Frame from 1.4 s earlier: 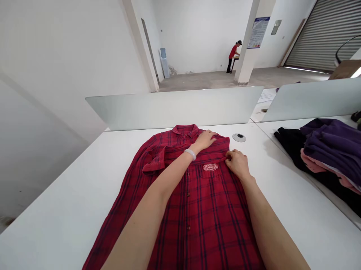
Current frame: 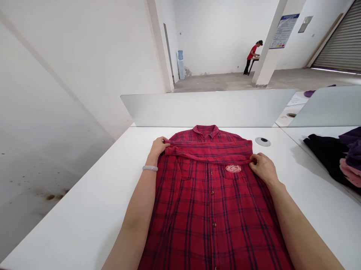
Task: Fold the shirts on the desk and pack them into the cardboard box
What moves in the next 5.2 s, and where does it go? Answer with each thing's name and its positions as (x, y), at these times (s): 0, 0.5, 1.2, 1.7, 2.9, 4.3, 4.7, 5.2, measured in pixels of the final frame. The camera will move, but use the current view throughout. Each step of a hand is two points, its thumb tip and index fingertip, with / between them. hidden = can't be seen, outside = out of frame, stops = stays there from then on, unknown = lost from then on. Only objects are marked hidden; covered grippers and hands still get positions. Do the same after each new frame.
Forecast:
red plaid shirt: (212, 195) (212, 194) (212, 193) (208, 185) (212, 194) (206, 201) (206, 198) (208, 194)
left hand: (170, 145)/(170, 144) (171, 151)/(169, 144) (202, 151)/(200, 146) (264, 183)/(256, 166) (223, 178)/(217, 162) (126, 177)/(131, 177) (123, 153)/(125, 152) (155, 155)/(158, 148)
right hand: (252, 163)/(249, 162) (252, 163)/(250, 162) (247, 161)/(248, 167) (248, 142)/(249, 143) (207, 143)/(208, 144) (179, 158)/(176, 153) (178, 158)/(177, 154) (173, 158)/(170, 153)

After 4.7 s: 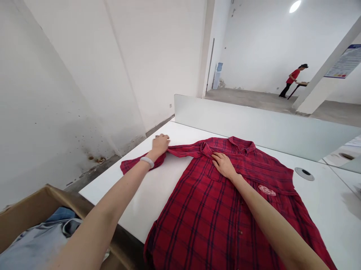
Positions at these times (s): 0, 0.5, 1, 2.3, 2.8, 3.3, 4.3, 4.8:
red plaid shirt: (234, 206) (235, 203) (235, 205) (237, 208) (238, 206) (240, 203) (233, 195) (237, 202)
left hand: (170, 141)/(170, 140) (192, 150)/(194, 145) (153, 149)/(149, 145) unknown
right hand: (212, 160)/(210, 156) (207, 158)/(204, 153) (207, 158)/(204, 153) (281, 157)/(265, 156) (272, 156)/(276, 156) (287, 167)/(291, 166) (204, 138)/(205, 140) (246, 149)/(248, 153)

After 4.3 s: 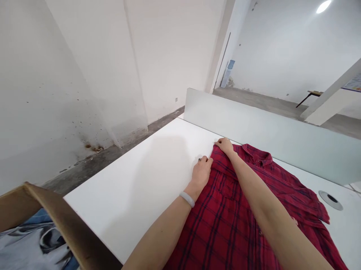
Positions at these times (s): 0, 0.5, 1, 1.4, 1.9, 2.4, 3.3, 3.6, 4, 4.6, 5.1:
red plaid shirt: (248, 218) (252, 227) (252, 223) (251, 223) (251, 223) (252, 225) (250, 225) (248, 221) (242, 214) stops
left hand: (208, 166)/(212, 165) (209, 165)/(212, 164) (209, 164)/(211, 163) (209, 164)/(211, 163) (209, 164)/(211, 163) (209, 164)/(211, 163) (222, 171)/(223, 161) (239, 169)/(241, 162) (268, 161)/(272, 161) (263, 160)/(265, 159) (266, 163)/(267, 162)
right hand: (215, 142)/(216, 145) (265, 162)/(265, 167) (304, 190)/(305, 190) (310, 192)/(310, 192) (314, 189)/(315, 193) (315, 197)/(318, 196) (301, 196)/(301, 189) (299, 197)/(300, 189) (299, 196)/(300, 188) (277, 164)/(273, 161) (275, 166)/(270, 164)

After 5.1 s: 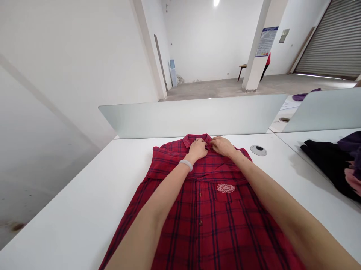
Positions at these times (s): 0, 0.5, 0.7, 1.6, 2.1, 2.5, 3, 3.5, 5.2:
red plaid shirt: (201, 204) (203, 208) (202, 210) (204, 245) (213, 230) (213, 267) outside (217, 262) outside
left hand: (204, 147)/(206, 145) (192, 147)/(189, 139) (176, 155)/(172, 147) (164, 223)/(164, 198) (171, 221)/(169, 197) outside outside outside unknown
right hand: (212, 145)/(210, 145) (225, 150)/(225, 146) (232, 159)/(234, 150) (243, 219)/(239, 193) (249, 209)/(242, 187) outside unknown

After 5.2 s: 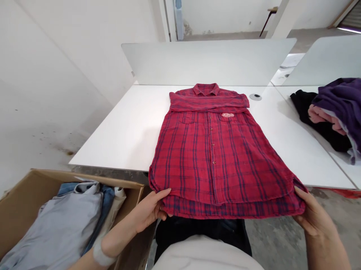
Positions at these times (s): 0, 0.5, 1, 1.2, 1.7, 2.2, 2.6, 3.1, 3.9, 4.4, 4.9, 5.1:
red plaid shirt: (213, 144) (212, 127) (212, 111) (212, 113) (211, 110) (208, 107) (208, 107) (209, 110) (209, 113) stops
left hand: (173, 191)/(173, 194) (169, 119)/(175, 122) (180, 72)/(184, 73) (181, 74)/(187, 81) (191, 91)/(191, 88) (168, 112)/(166, 111) (165, 117)/(163, 121) (159, 115)/(159, 120) (162, 112)/(160, 119) (166, 106)/(164, 111) (169, 100)/(165, 104) (169, 102)/(166, 105)

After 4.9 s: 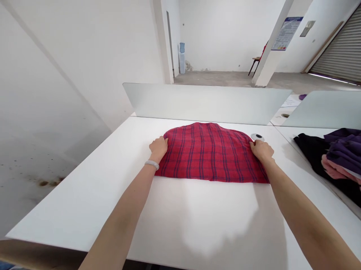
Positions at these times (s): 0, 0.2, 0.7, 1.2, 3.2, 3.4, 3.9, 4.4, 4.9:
red plaid shirt: (209, 153) (209, 152) (211, 153) (208, 154) (181, 154) (181, 154) (176, 151) (173, 151) (179, 154)
left hand: (167, 138)/(162, 141) (166, 140)/(163, 142) (169, 140)/(166, 134) (224, 150)/(217, 142) (205, 192)/(199, 177) (205, 193)/(199, 179) (205, 191)/(199, 178) (205, 190)/(198, 181) (189, 192)/(184, 174)
right hand: (251, 142)/(255, 145) (252, 143)/(255, 147) (260, 151)/(259, 153) (250, 149)/(249, 152) (165, 142)/(168, 142) (168, 143)/(170, 142) (151, 145)/(157, 145) (174, 171)/(178, 171) (208, 174)/(203, 173)

